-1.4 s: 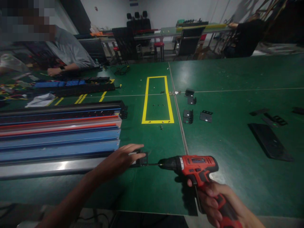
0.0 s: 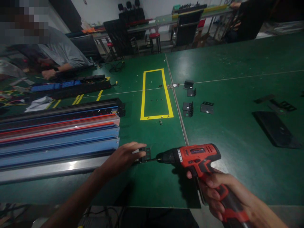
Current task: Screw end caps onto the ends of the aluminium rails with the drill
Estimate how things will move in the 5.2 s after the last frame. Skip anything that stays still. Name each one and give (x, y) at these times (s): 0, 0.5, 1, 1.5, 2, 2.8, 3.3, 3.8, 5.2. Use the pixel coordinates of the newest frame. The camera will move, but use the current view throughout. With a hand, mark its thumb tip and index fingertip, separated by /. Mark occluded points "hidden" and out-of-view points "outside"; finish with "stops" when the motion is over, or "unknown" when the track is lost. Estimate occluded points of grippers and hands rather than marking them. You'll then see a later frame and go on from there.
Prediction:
left hand: (139, 155)/(146, 155) (139, 154)/(145, 155) (134, 153)/(145, 156) (133, 153)/(146, 156) (133, 153)/(137, 145) (137, 161)/(134, 144) stops
right hand: (206, 182)/(193, 175) (204, 180)/(192, 175) (198, 173)/(195, 175) (185, 169)/(197, 173) (187, 164)/(195, 169) (191, 164)/(196, 169) stops

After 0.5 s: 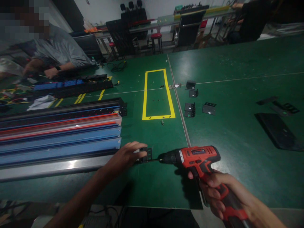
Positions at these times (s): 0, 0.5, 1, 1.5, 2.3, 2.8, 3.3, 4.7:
left hand: (141, 154)/(146, 155) (136, 153)/(147, 157) (134, 153)/(147, 156) (134, 153)/(139, 145) (139, 161)/(135, 144) stops
right hand: (206, 181)/(194, 176) (200, 174)/(197, 176) (186, 170)/(199, 174) (189, 165)/(196, 170) (192, 165)/(197, 170) stops

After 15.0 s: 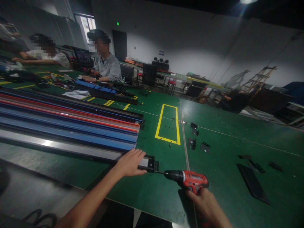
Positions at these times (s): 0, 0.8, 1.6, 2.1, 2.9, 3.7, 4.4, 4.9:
left hand: (146, 170)/(145, 157) (146, 170)/(145, 157) (146, 170)/(145, 157) (145, 171)/(145, 156) (145, 173)/(157, 168) (147, 173)/(156, 169) (146, 172)/(158, 162) (143, 171)/(146, 155)

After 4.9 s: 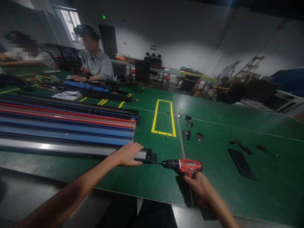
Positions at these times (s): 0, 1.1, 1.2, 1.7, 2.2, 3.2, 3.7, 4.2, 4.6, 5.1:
left hand: (142, 163)/(144, 149) (142, 163)/(144, 148) (142, 163)/(144, 148) (142, 163)/(144, 148) (142, 163)/(152, 153) stops

